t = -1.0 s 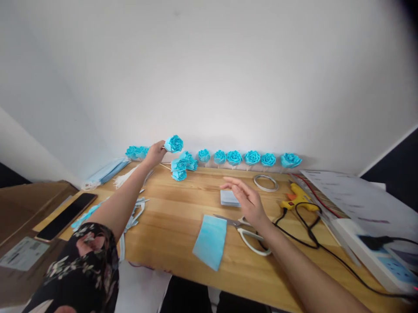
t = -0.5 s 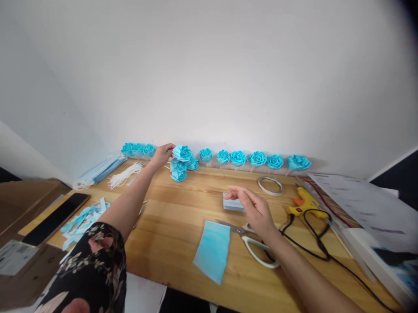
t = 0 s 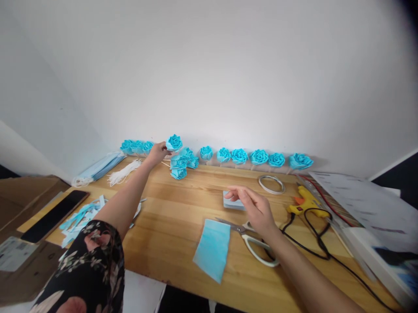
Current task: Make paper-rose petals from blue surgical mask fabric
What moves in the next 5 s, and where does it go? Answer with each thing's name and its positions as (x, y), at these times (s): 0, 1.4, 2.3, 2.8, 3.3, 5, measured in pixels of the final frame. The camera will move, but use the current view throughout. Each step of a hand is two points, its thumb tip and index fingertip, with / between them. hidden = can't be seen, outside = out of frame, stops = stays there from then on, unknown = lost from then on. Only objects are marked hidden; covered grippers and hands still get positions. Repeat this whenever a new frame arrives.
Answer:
left hand: (170, 151)/(172, 150) (167, 155)/(173, 151) (212, 299)/(221, 293) unknown
right hand: (239, 191)/(228, 190) (235, 192)/(223, 192) (248, 184)/(241, 191) (241, 188)/(244, 201) (234, 193)/(237, 203) (233, 194)/(237, 204)

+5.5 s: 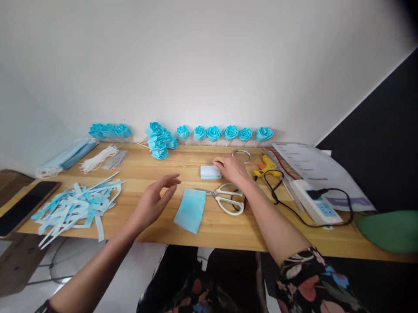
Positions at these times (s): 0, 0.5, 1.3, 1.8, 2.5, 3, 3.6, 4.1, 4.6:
blue mask fabric rectangle: (191, 210) (191, 210) (188, 199) (186, 192) (192, 183) (191, 182) (193, 183) (192, 185) (200, 172)
left hand: (176, 185)/(179, 175) (186, 186)/(189, 187) (189, 194)/(192, 178) (184, 182)/(187, 187) (183, 183)/(184, 187) (183, 180)/(180, 187) (184, 183)/(182, 189) (184, 181)/(187, 173) (201, 161)/(200, 164)
right hand: (216, 162)/(215, 165) (199, 186)/(203, 186) (189, 186)/(192, 185) (188, 183)/(187, 173) (198, 169)/(199, 170) (202, 165)/(202, 171) (204, 165)/(203, 169) (200, 167)/(198, 170) (201, 164)/(203, 156)

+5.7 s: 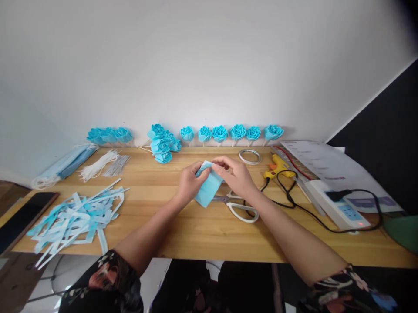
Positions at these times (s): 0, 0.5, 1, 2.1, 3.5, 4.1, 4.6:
blue mask fabric rectangle: (208, 185) (214, 183) (215, 184) (219, 173) (195, 166) (199, 172) (205, 178)
left hand: (209, 168)/(207, 174) (218, 176)/(213, 181) (220, 179)/(216, 183) (217, 180)/(211, 184) (186, 154)/(189, 160) (190, 158)/(190, 167) (201, 164)/(200, 171)
right hand: (214, 166)/(212, 164) (220, 161)/(221, 166) (220, 161)/(222, 166) (229, 152)/(227, 154) (199, 180)/(206, 184) (200, 170)/(203, 176) (209, 162)/(209, 165)

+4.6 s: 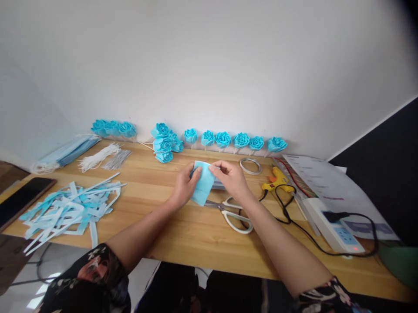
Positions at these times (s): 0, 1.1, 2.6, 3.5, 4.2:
blue mask fabric rectangle: (203, 183) (215, 174) (222, 175) (207, 186) (194, 169)
left hand: (201, 168)/(199, 175) (208, 173)/(203, 180) (213, 179)/(200, 189) (208, 175)/(206, 180) (187, 158)/(190, 161)
right hand: (210, 168)/(209, 171) (230, 156)/(226, 162) (238, 153)/(233, 158) (206, 174)/(206, 169) (194, 188)/(201, 191)

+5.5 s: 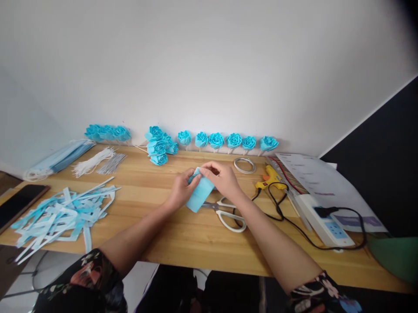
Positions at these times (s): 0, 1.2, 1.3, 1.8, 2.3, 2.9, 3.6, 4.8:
blue mask fabric rectangle: (200, 190) (214, 171) (214, 171) (214, 171) (214, 172) (199, 180) (184, 171) (198, 191)
left hand: (201, 175)/(196, 181) (204, 177)/(197, 182) (204, 177)/(197, 182) (204, 176)/(198, 183) (203, 176)/(197, 181) (198, 171)/(199, 174) (179, 161)/(181, 162) (202, 176)/(202, 177)
right hand: (202, 169)/(201, 172) (228, 153)/(225, 157) (228, 153)/(225, 157) (228, 153)/(226, 157) (226, 154)/(224, 159) (198, 173)/(199, 165) (185, 190)/(196, 195) (201, 170)/(200, 168)

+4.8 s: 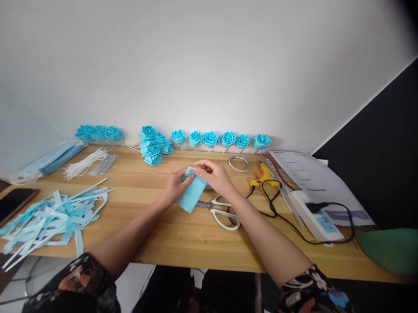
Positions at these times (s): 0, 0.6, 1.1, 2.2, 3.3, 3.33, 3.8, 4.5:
blue mask fabric rectangle: (192, 190) (196, 188) (205, 172) (205, 173) (202, 171) stops
left hand: (196, 175)/(196, 176) (199, 179)/(198, 182) (199, 177)/(191, 186) (194, 173)/(193, 176) (187, 167)/(187, 171) (187, 167)/(187, 171) (184, 166)/(184, 171) (187, 168)/(185, 167)
right hand: (195, 169)/(193, 167) (200, 165)/(200, 169) (219, 153)/(217, 158) (218, 155)/(216, 157) (214, 158)/(212, 160) stops

